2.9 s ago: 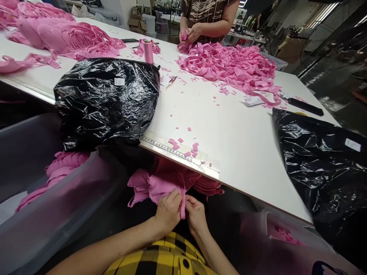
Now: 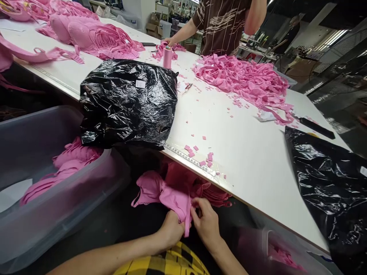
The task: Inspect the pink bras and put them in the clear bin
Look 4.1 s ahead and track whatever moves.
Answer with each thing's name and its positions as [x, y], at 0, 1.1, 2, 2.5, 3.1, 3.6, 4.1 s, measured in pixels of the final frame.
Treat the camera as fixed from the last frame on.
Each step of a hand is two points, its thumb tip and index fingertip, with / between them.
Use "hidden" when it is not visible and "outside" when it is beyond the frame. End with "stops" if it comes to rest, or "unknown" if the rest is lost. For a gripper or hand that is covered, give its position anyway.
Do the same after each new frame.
pink lace-trimmed bra: [166, 195] [170, 197] [172, 205] [174, 204] [173, 203] [170, 201] [170, 201]
left hand: [190, 225]/[191, 223] [189, 212]/[189, 209] [188, 214]/[188, 207] [183, 210]/[182, 201] [183, 214]/[180, 203] [179, 203]/[175, 192] [181, 210]/[178, 198]
right hand: [193, 207]/[191, 204] [195, 212]/[193, 202] [190, 213]/[186, 216] [203, 218]/[198, 213] [191, 213]/[186, 218] [191, 222]/[190, 231] [196, 217]/[190, 212]

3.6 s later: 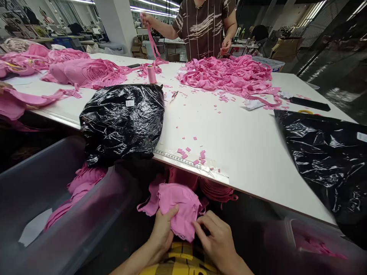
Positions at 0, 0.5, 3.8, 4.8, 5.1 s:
pink lace-trimmed bra: [174, 205] [174, 204] [158, 172] [215, 131] [217, 134]
left hand: [181, 205]/[178, 196] [184, 211]/[182, 200] [147, 164]/[162, 144] [188, 127]/[183, 123] [195, 122]/[196, 120]
right hand: [196, 221]/[197, 230] [201, 215]/[195, 211] [172, 181]/[168, 167] [233, 125]/[223, 126] [225, 125]/[215, 123]

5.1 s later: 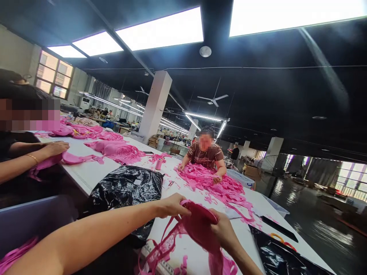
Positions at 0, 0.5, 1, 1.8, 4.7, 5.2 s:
pink lace-trimmed bra: [202, 231] [202, 234] [203, 238] [202, 235] outside outside
right hand: [207, 225]/[201, 221] [204, 222]/[196, 217] [211, 225]/[199, 221] [206, 234]/[211, 234] outside outside

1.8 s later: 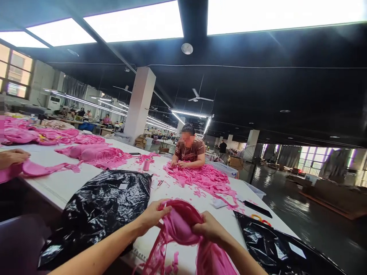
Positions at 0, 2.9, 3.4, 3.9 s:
pink lace-trimmed bra: [190, 231] outside outside outside
right hand: [195, 230]/[199, 229] outside outside outside

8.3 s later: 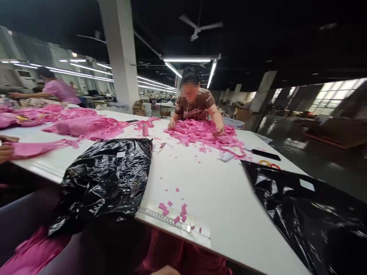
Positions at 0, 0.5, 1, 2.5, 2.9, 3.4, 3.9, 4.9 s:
left hand: outside outside outside outside outside outside outside [137, 256]/[146, 258]

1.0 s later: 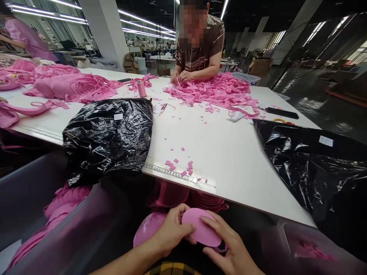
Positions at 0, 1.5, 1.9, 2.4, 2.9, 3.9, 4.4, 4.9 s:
pink lace-trimmed bra: [152, 228] [152, 228] [152, 228] [152, 228] [152, 228] [161, 222] stops
pink oval bra pad: [202, 227] [186, 229] [183, 227] [181, 231] [181, 233] hidden hidden hidden
left hand: [200, 227]/[194, 218] [188, 229]/[189, 224] [183, 227]/[181, 220] [184, 229]/[183, 224] [178, 234]/[185, 235] [150, 199]/[157, 200] [154, 199]/[160, 201] [156, 202]/[158, 207]
right hand: [205, 246]/[200, 217] [194, 226]/[191, 236] [191, 238]/[184, 233] [190, 235]/[186, 234] [183, 234]/[183, 227] [165, 192]/[167, 194] unknown

